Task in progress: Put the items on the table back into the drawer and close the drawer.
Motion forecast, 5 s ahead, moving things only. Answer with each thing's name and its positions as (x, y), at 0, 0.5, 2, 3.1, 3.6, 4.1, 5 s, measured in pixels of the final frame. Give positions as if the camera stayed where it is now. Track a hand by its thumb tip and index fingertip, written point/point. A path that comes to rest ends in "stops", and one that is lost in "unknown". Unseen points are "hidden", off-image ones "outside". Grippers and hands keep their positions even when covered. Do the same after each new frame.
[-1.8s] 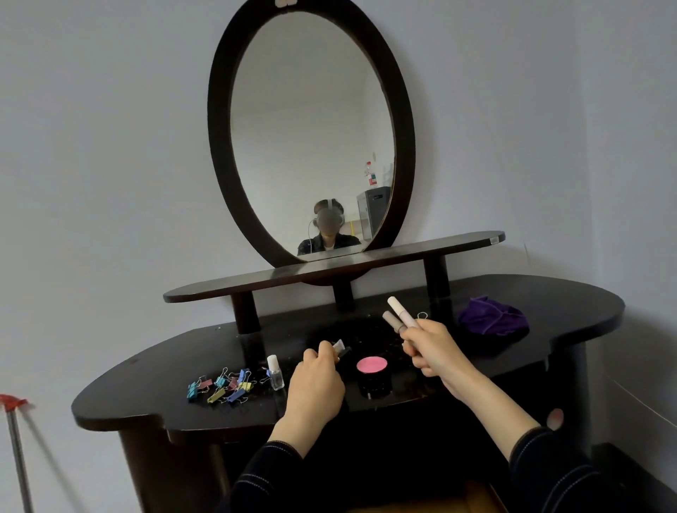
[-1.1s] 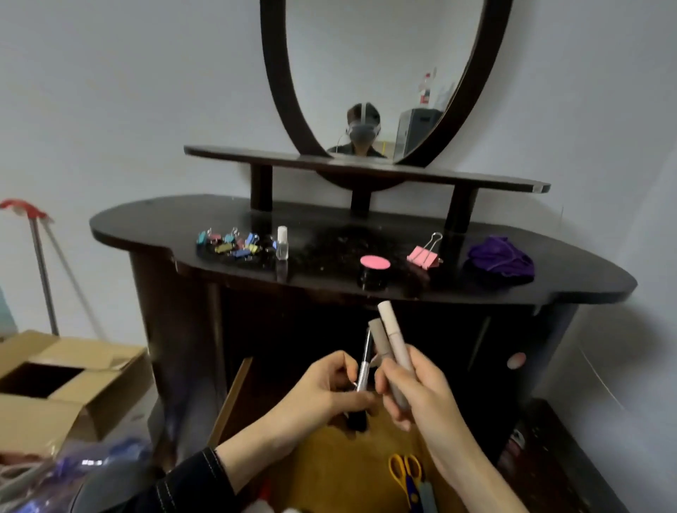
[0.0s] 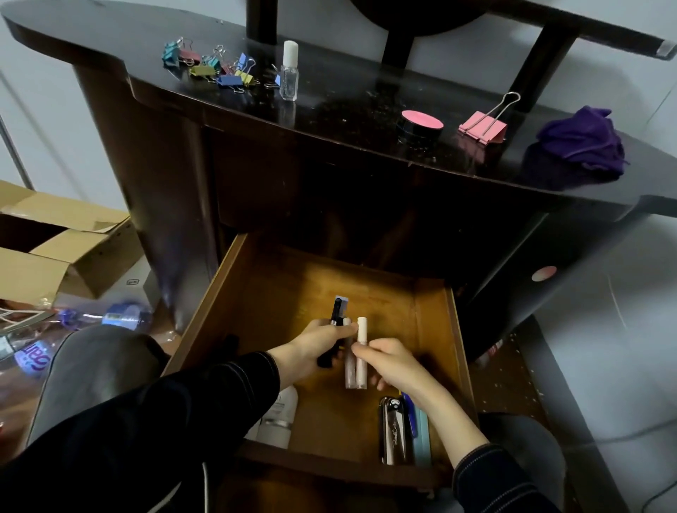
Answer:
pale pink cosmetic stick: (362, 353) (374, 363) (375, 430) stops
taupe cosmetic stick: (350, 360) (342, 366) (342, 377) (364, 415) (365, 431) stops
black makeup brush: (331, 331) (331, 336) (330, 351) (327, 350) (329, 350) (346, 362) (339, 334)
small tube with black cap: (342, 309) (342, 315) (342, 330) (340, 331) (342, 332) (364, 350) (362, 359)
left hand: (357, 328)/(352, 335) (354, 329)/(348, 339) (349, 344)/(347, 351) (340, 348)/(339, 347) (341, 349)/(343, 351) (357, 356)/(367, 367) (353, 340)/(348, 346)
right hand: (352, 343)/(351, 361) (365, 357)/(369, 328) (365, 350)/(369, 359) (360, 381)/(362, 373) (358, 408)/(362, 397) (373, 337)/(370, 339) (372, 329)/(369, 332)

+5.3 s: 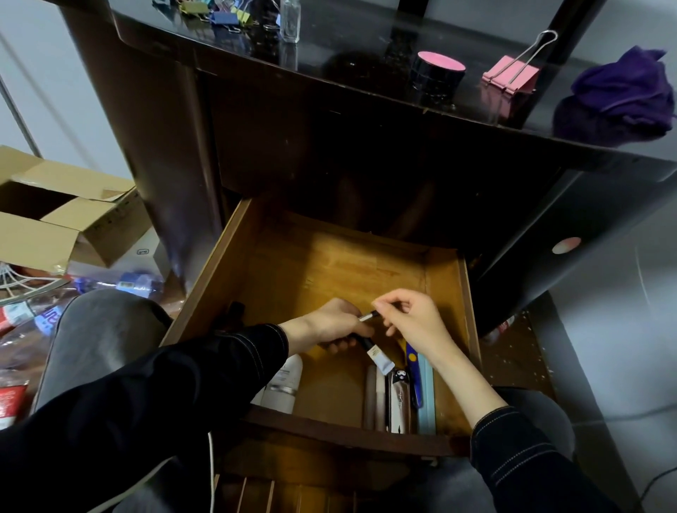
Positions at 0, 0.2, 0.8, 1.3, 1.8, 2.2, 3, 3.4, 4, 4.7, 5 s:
black makeup brush: (363, 318) (373, 301) (357, 347) (356, 355) (360, 391) stops
small tube with black cap: (374, 353) (364, 326) (339, 309) (327, 291) (332, 298) (334, 302) (341, 338) (344, 373) (344, 390) (350, 405) (349, 405)
left hand: (370, 332)/(365, 334) (355, 310)/(352, 314) (338, 288)/(331, 298) (319, 272)/(319, 283) (326, 281)/(321, 288) (337, 283)/(324, 292) (352, 303)/(340, 317) (354, 347)/(347, 339) (345, 369)/(344, 349) (349, 382)/(344, 366) (349, 381)/(347, 366)
right hand: (378, 303)/(373, 305) (398, 294)/(393, 302) (361, 342)/(367, 314) (345, 332)/(343, 316) (350, 358)/(360, 353) (345, 350)/(361, 356) (348, 330)/(354, 341) (366, 317)/(373, 335) (364, 337)/(374, 344) (365, 349)/(372, 352) (365, 349)/(371, 354)

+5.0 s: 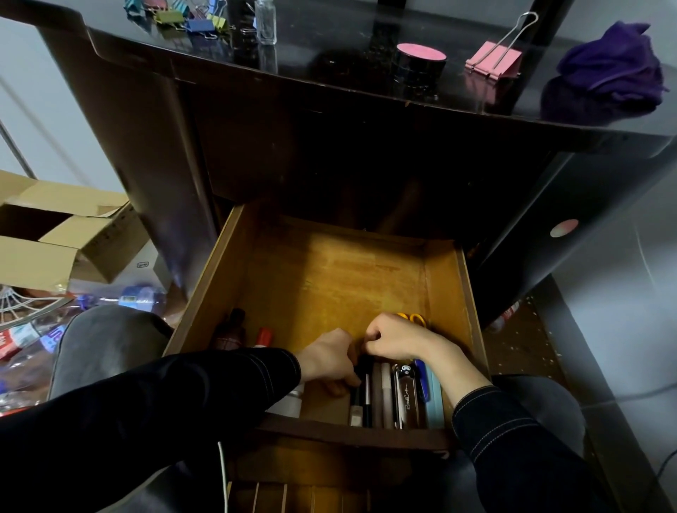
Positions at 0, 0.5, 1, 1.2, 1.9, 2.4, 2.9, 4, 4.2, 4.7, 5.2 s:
clear bottle with white cap: (266, 18) (266, 18) (266, 18) (266, 18) (266, 18) (352, 33) (358, 38) (373, 33) stops
bunch of small colorful binder clips: (181, 17) (181, 17) (181, 17) (181, 17) (181, 17) (181, 17) (181, 17) (282, 41) (301, 46) (300, 44) outside
left hand: (355, 380)/(351, 365) (358, 368)/(347, 362) (356, 280)/(360, 284) (349, 207)/(353, 212) (300, 13)/outside (367, 34)/(362, 26) (362, 43)/(356, 35) (306, 11)/(311, 41) (331, 44)/(323, 47) (327, 44)/(312, 43) outside/(309, 10)
right hand: (368, 347)/(375, 351) (369, 339)/(383, 345) (388, 266)/(383, 272) (424, 103)/(416, 118) (416, 24)/(445, 24) (431, 24)/(443, 10) (495, 24)/(535, 10) (400, 15)/outside (399, 22)/(412, 1) (403, 24)/(414, 4) (409, 15)/outside

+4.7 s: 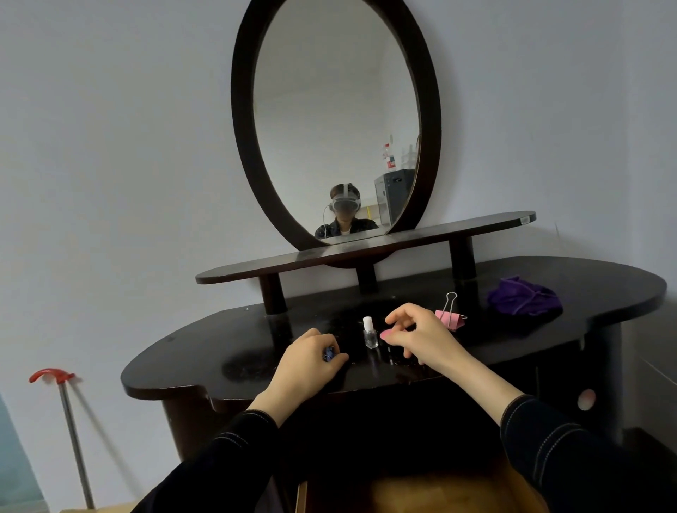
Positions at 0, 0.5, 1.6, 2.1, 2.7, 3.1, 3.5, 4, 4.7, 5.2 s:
bunch of small colorful binder clips: (329, 353) (319, 339) outside outside outside outside outside outside outside outside
left hand: (347, 353)/(337, 353) (336, 324)/(333, 344) outside outside outside outside outside outside outside outside
right hand: (386, 334)/(387, 323) (388, 331)/(391, 320) outside outside outside outside outside outside outside outside

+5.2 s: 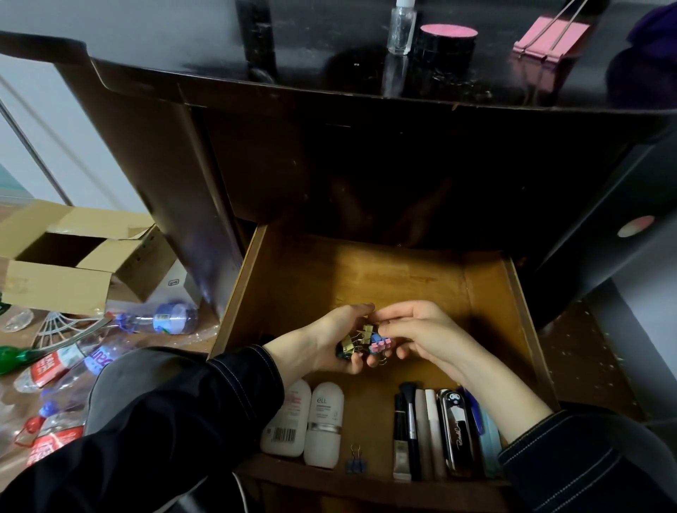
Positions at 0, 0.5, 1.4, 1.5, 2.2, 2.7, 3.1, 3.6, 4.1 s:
bunch of small colorful binder clips: (363, 343) (359, 331) (352, 321) (353, 322) (353, 320) (351, 318) (351, 318) (350, 321) (350, 325)
small blue binder clip: (378, 338) (392, 310) (377, 450) (375, 456) (373, 467) stops
left hand: (375, 308)/(385, 342) (379, 312)/(379, 326) (366, 310)/(371, 315) (367, 310)/(373, 315) (366, 307)/(372, 313) (364, 305)/(370, 311) (364, 305)/(369, 312) (361, 310)/(366, 312) (361, 315)/(367, 317)
right hand: (378, 332)/(370, 318) (394, 308)/(391, 288) (381, 434)/(379, 440) (382, 438)/(380, 446) (351, 440)/(371, 445) (356, 439)/(370, 445) (361, 439)/(369, 447) (372, 341)/(379, 355) (367, 324)/(367, 310)

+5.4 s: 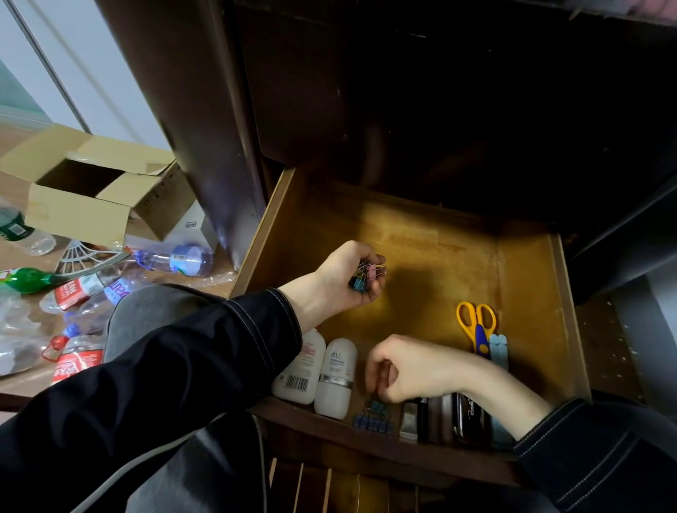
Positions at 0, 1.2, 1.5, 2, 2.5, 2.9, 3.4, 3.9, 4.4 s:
bunch of small colorful binder clips: (367, 275) (368, 277) (368, 276) (374, 288) (373, 290) (359, 278) (362, 278) stops
small pink binder clip: (372, 272) (373, 273) (373, 273) (382, 287) (381, 289) (394, 332) (384, 408) stops
left hand: (376, 268)/(382, 265) (376, 267)/(384, 264) (376, 267)/(383, 265) (383, 272)/(394, 280) (389, 278)/(396, 287) (368, 264)/(375, 266) (372, 265)/(380, 267) stops
right hand: (386, 392)/(369, 390) (375, 393)/(361, 386) (375, 395)/(363, 386) (399, 280)/(396, 271) (398, 288)/(393, 276) (404, 321)/(389, 312) (388, 394)/(382, 387) (384, 399)/(377, 392) (379, 386)/(377, 381)

